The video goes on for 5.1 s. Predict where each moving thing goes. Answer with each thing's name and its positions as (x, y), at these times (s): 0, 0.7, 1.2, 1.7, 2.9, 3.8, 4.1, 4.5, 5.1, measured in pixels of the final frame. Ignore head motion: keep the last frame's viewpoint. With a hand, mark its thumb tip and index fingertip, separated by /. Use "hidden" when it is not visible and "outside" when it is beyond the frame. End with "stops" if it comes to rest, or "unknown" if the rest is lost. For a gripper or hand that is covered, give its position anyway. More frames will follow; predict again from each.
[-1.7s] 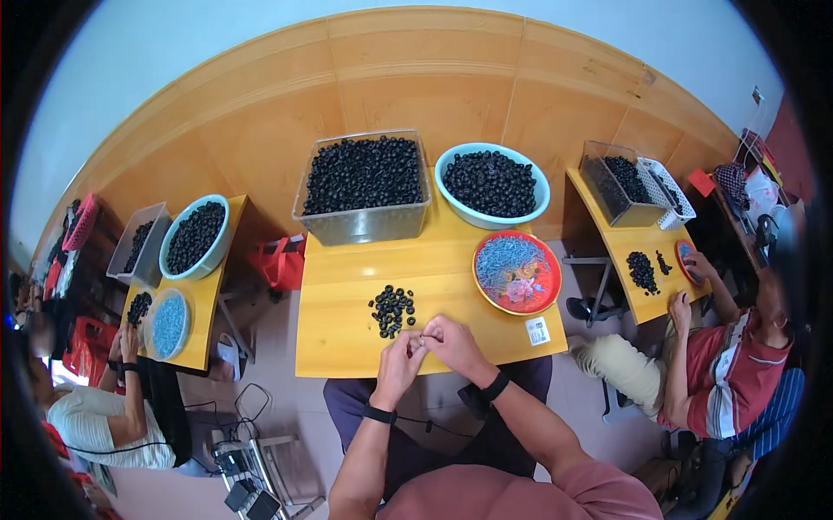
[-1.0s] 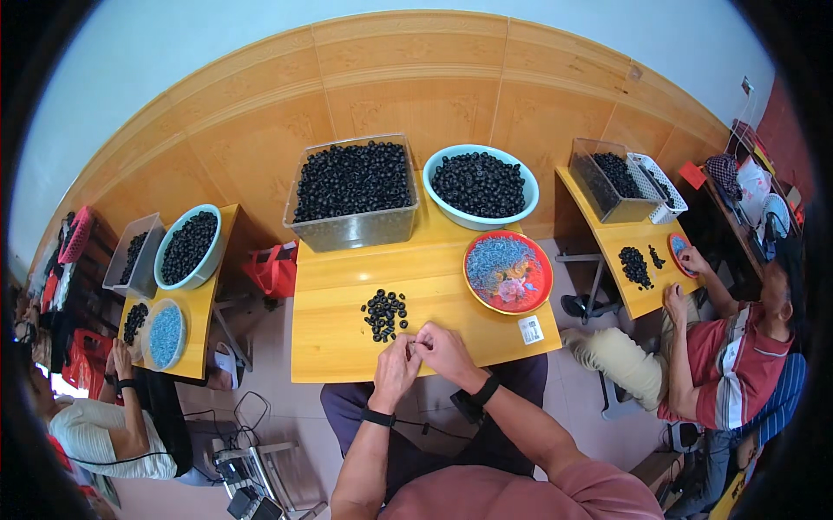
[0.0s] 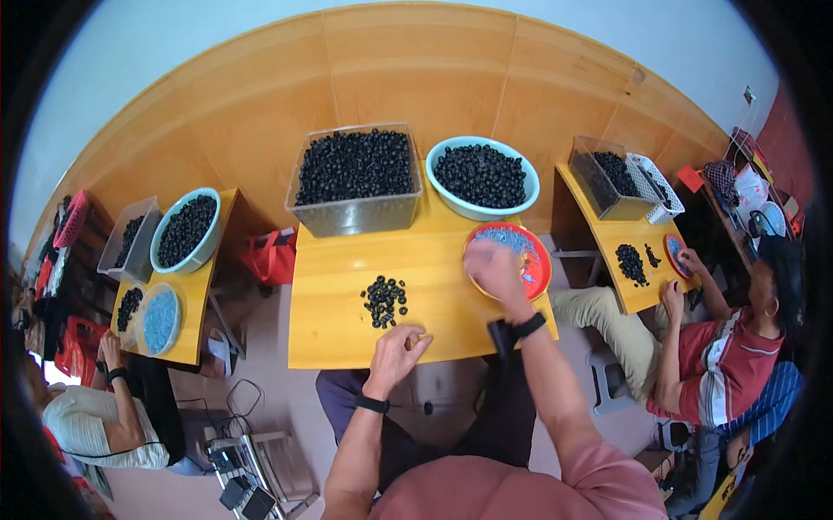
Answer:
small black plastic cap: hidden (409, 307) (414, 318) (418, 329) (412, 322) (410, 319) (415, 323) stops
left hand: (430, 338)/(421, 331) (425, 335)/(410, 350) (420, 332)/(420, 317) (420, 335)/(416, 328) (414, 328)/(409, 321) (414, 323)/(409, 318) (417, 329)/(411, 323) stops
right hand: (472, 264)/(468, 259) (416, 308)/(410, 302) (423, 323)/(423, 321) (464, 300)/(465, 300) (459, 306)/(455, 300) (426, 323)/(425, 317) stops

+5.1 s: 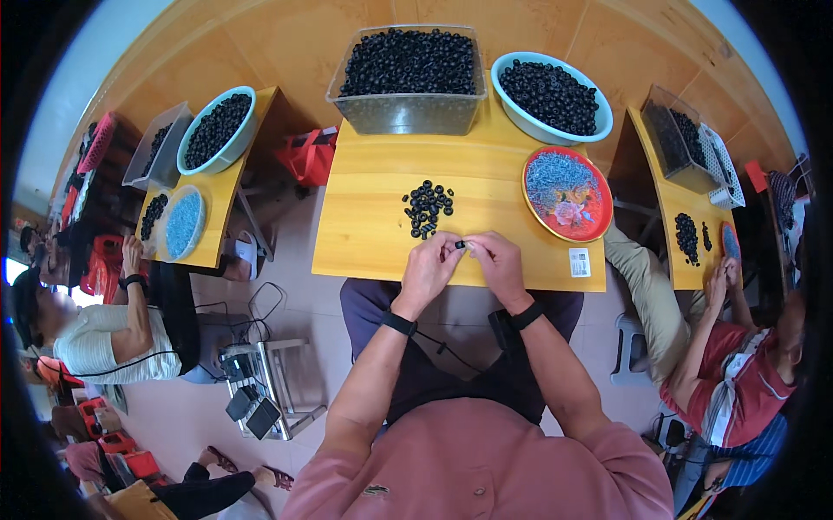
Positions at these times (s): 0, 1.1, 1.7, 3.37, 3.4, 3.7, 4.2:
small black plastic cap: (459, 244) (453, 240) (417, 227) (458, 241) stops
left hand: (461, 249)/(456, 242) (458, 247)/(455, 240) (422, 229)/(413, 222) (460, 247)/(457, 240) stops
right hand: (473, 245)/(468, 239) (466, 240)/(469, 241) (444, 235)/(448, 233) (472, 240)/(475, 233) stops

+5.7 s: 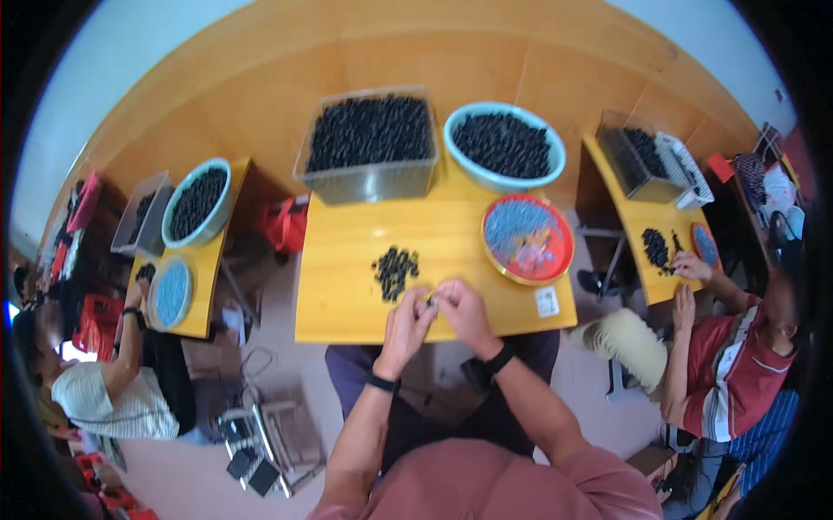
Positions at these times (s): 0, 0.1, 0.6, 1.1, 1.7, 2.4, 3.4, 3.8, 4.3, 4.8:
small black plastic cap: hidden hidden hidden hidden hidden hidden hidden (379, 295) (395, 298) (428, 300)
left hand: (435, 307)/(427, 291) (438, 309)/(431, 293) (437, 310)/(432, 294) (434, 311)/(429, 303) (444, 305)/(435, 296) (437, 297)/(432, 297) (391, 300)/(382, 286) (384, 300)/(378, 290) (397, 303)/(396, 293) (430, 302)/(426, 297)
right hand: (439, 296)/(440, 292) (438, 298)/(440, 295) (435, 300)/(438, 298) (435, 304)/(439, 303) (486, 239)/(485, 230) outside (469, 328)/(468, 325) (472, 333)/(470, 330) (517, 296)/(514, 292) (530, 252)/(528, 251)

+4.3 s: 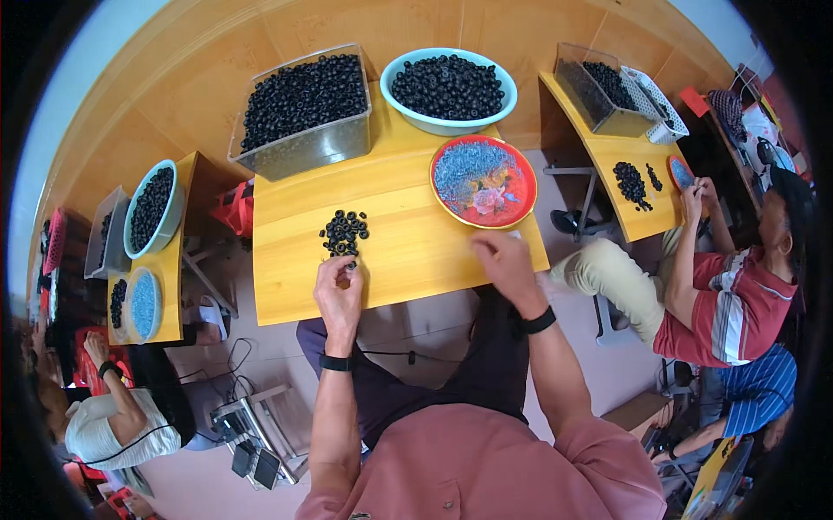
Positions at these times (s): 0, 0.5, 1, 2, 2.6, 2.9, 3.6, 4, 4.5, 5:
small black plastic cap: (350, 265) (384, 262) (379, 260) (382, 260) (381, 259) (381, 259) (381, 258) (381, 257) hidden hidden
left hand: (354, 270)/(350, 259) (387, 264)/(382, 259) stops
right hand: (478, 245)/(474, 240) (489, 197)/(487, 196) (498, 189)/(494, 187) (494, 199)/(488, 198) (492, 202)/(490, 200) (497, 192)/(492, 187) (500, 194)/(497, 193) (494, 199)/(495, 199) (436, 227)/(433, 222) (388, 260)/(387, 255)

